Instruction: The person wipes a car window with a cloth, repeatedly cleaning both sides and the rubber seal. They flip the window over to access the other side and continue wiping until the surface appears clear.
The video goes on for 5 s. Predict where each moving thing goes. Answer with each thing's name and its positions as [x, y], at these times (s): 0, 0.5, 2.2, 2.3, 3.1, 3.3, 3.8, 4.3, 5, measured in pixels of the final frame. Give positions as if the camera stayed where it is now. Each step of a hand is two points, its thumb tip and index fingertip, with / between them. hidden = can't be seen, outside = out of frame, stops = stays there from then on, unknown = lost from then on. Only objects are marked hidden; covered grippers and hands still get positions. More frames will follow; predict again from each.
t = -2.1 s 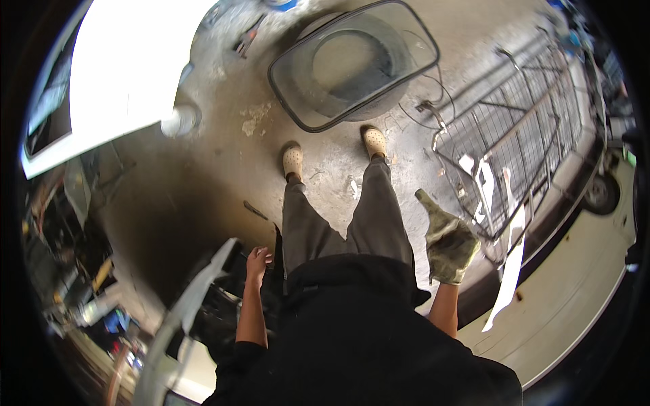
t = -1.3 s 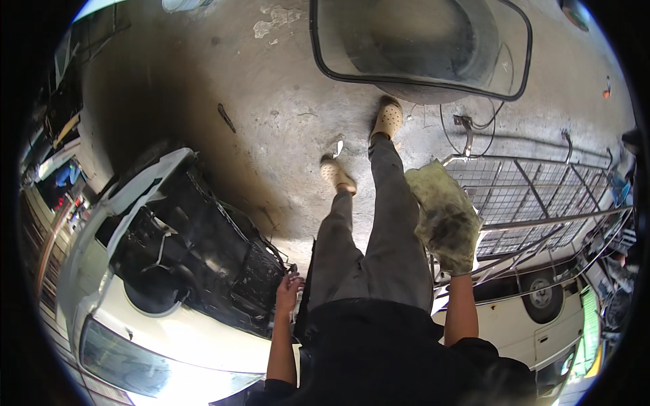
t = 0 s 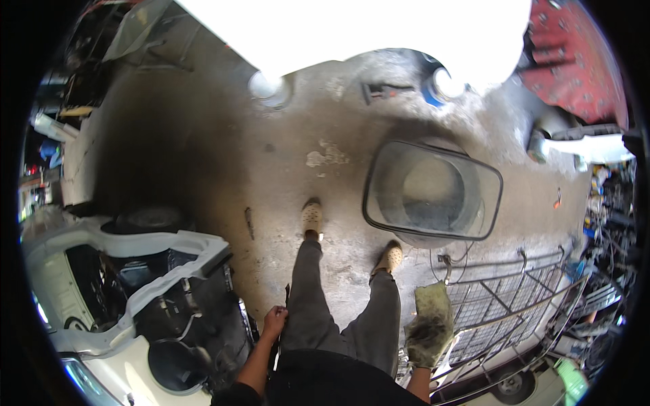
yellow-green cloth: [430, 327] [397, 271] [123, 174] [130, 167] [203, 122] [201, 148] [299, 163] [298, 239] [418, 287]
clear bottle of yellowish liquid: hidden [226, 40] [226, 40] [226, 40] [200, 51] [172, 81] [169, 195] [269, 293] [428, 324]
small white bottle cap: hidden hidden [218, 35] [218, 35] [206, 42] [175, 67] [131, 209] [254, 357] [451, 356]
left hand: [286, 311]/[284, 309] [269, 279]/[265, 275] [156, 143]/[165, 155] [162, 139]/[172, 151] [188, 144]/[199, 157] [204, 158]/[215, 168] [298, 154]/[305, 160] [292, 246]/[299, 243] [422, 284]/[423, 296]
right hand: [416, 325]/[424, 315] [413, 265]/[398, 258] [216, 36]/[222, 36] [222, 38]/[227, 36] [204, 47]/[208, 39] [175, 73]/[175, 67] [137, 202]/[138, 210] [264, 354]/[258, 354] [449, 343]/[453, 349]

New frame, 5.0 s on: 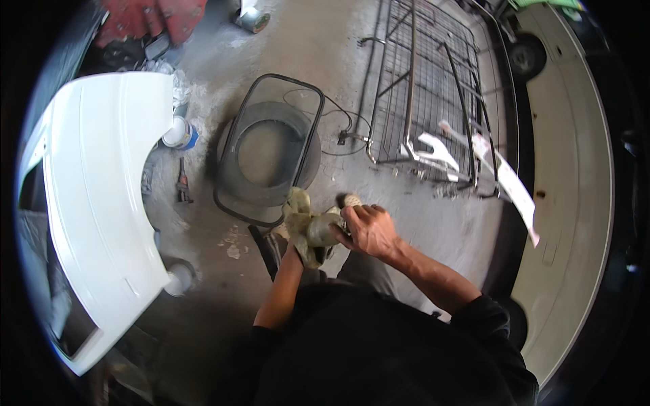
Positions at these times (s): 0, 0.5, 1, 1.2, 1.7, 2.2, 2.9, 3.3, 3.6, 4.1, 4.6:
yellow-green cloth: [300, 223] [338, 205] [329, 192] [329, 182] [334, 178] [299, 188] [322, 197] [315, 201] [317, 202] [310, 200] [310, 204]
clear bottle of yellowish liquid: [324, 229] [350, 198] [345, 195] [342, 182] [350, 174] [343, 181] [336, 199] [335, 198] [335, 196] [330, 196] [328, 197]
small white bottle cap: [345, 228] [351, 186] [346, 171] [343, 167] stops
left hand: [297, 219]/[311, 217] [334, 197]/[340, 192] [327, 189]/[332, 184] [328, 177]/[333, 172] [335, 176]/[341, 175] [305, 190]/[308, 182] [335, 202]/[330, 192] [327, 201]/[321, 194] [326, 199]/[321, 193] [319, 198]/[316, 193] [319, 198]/[314, 193]
right hand: [329, 229]/[343, 220] [348, 183]/[352, 183] [346, 176]/[343, 167] [353, 182]/[342, 169] [349, 181]/[352, 159] [344, 189]/[340, 170] [339, 207]/[328, 192] [335, 205]/[328, 188] [338, 202]/[332, 186] [332, 201]/[324, 188] [331, 202]/[325, 189]

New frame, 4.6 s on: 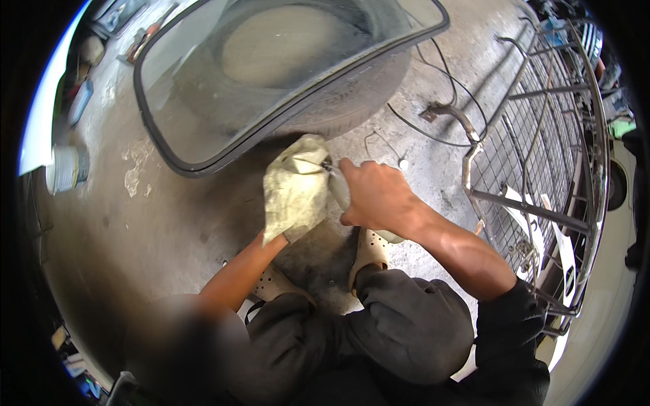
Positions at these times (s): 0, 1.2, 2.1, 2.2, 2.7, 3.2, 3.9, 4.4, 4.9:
yellow-green cloth: [296, 189] [281, 193] [286, 209] [291, 201] [332, 178] [358, 117] [348, 41] [335, 28] [222, 106]
clear bottle of yellowish liquid: [350, 197] [445, 184] [440, 187] stops
left hand: [324, 188]/[323, 169] [260, 179]/[278, 172] [258, 176]/[288, 174] [245, 168]/[281, 164] [270, 201]/[254, 165] [314, 135]/[312, 105] [285, 40]/[298, 41] [162, 97]/[170, 88] [132, 115]/[139, 119]
right hand: [350, 216]/[355, 176] [433, 180]/[458, 176] [363, 214]/[358, 167] [354, 203]/[334, 179] [391, 147]/[379, 155] [414, 120]/[405, 105] outside [328, 21]/outside [190, 122]/[174, 103]

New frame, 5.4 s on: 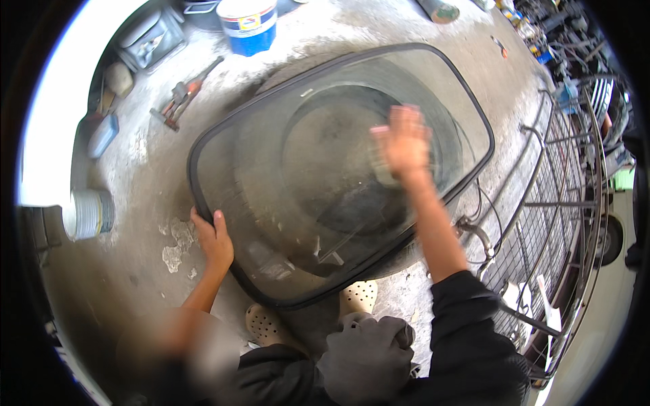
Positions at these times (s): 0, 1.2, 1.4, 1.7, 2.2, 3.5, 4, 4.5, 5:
yellow-green cloth: [391, 162] [445, 136] [383, 121] [289, 186] [349, 123] [246, 177] [266, 210] [260, 178] [283, 235]
left hand: [214, 212]/[198, 206] [214, 221]/[196, 212] [215, 222]/[197, 212] [213, 222]/[196, 211] [219, 219]/[199, 209] [220, 213]/[208, 207] [209, 225]/[196, 209] [198, 223]/[204, 206] [219, 237]/[230, 232]
right hand: [376, 134]/[398, 110] [426, 101]/[435, 87] [364, 96]/[376, 77] [258, 171]/[250, 139] [328, 100]/[342, 78] [211, 176]/[214, 143] [242, 245]/[224, 217] [226, 187]/[215, 158] [249, 261]/[233, 230]

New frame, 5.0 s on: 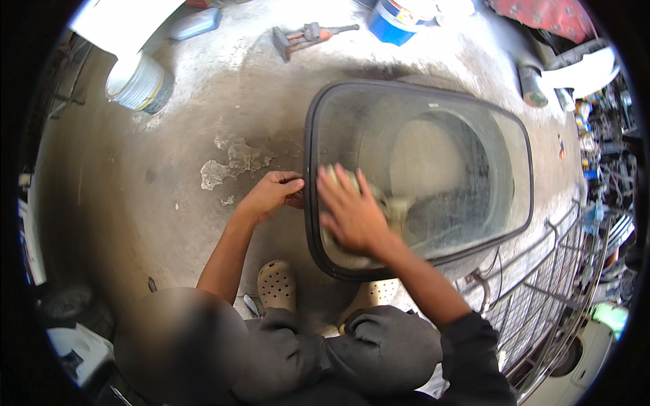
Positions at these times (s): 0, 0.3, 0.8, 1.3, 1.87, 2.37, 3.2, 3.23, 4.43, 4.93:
yellow-green cloth: [371, 208] [370, 222] [378, 245] [455, 254] [494, 259] [385, 210] [485, 160] [499, 172] [525, 188] [446, 166]
left hand: [301, 179]/[309, 181] [282, 186]/[287, 181] [297, 217]/[299, 204] [242, 218]/[244, 204] [253, 165]/[254, 159] [291, 138]/[274, 125] [273, 149]/[257, 138] [273, 150]/[257, 138] [290, 159]/[275, 147] [300, 148]/[283, 134]
right hand: [322, 216]/[322, 180] [320, 236]/[322, 197] [324, 260]/[319, 227] [432, 263]/[432, 255] [512, 239]/[515, 233] [357, 236]/[367, 196] [439, 160]/[454, 144] [462, 157]/[475, 146] [520, 180]/[527, 176] [407, 163]/[439, 147]

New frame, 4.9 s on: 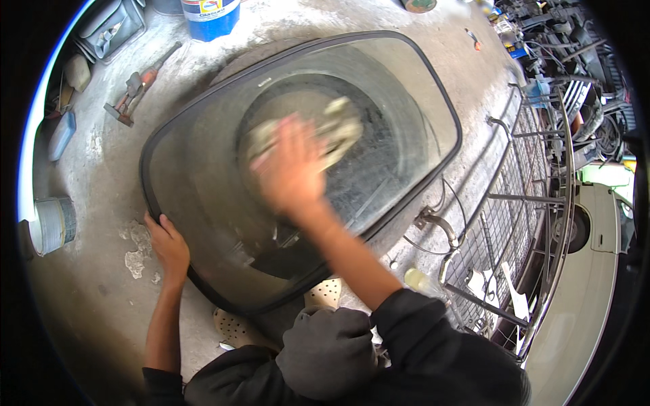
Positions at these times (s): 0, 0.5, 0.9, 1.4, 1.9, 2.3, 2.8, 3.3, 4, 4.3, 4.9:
yellow-green cloth: [310, 140] [431, 156] [258, 199] [344, 63] [420, 141] [253, 262] [348, 150] [336, 199] [359, 192] [359, 190] [447, 120]
left hand: [162, 215]/[147, 209] [165, 210]/[152, 204] [161, 215]/[148, 207] [163, 217]/[147, 208] [165, 213]/[151, 205] [165, 212]/[150, 205] [168, 210]/[170, 205] [180, 252]/[185, 243] [184, 251]/[188, 244] [179, 245]/[187, 236] [163, 219]/[154, 215]
right hand: [264, 163]/[289, 125] [406, 129]/[424, 125] [273, 226]/[255, 197] [310, 68]/[332, 52] [408, 138]/[418, 124] [271, 297]/[250, 271] [327, 178]/[327, 145] [336, 226]/[329, 212] [344, 216]/[354, 195] [342, 221]/[349, 200] [436, 124]/[449, 117]

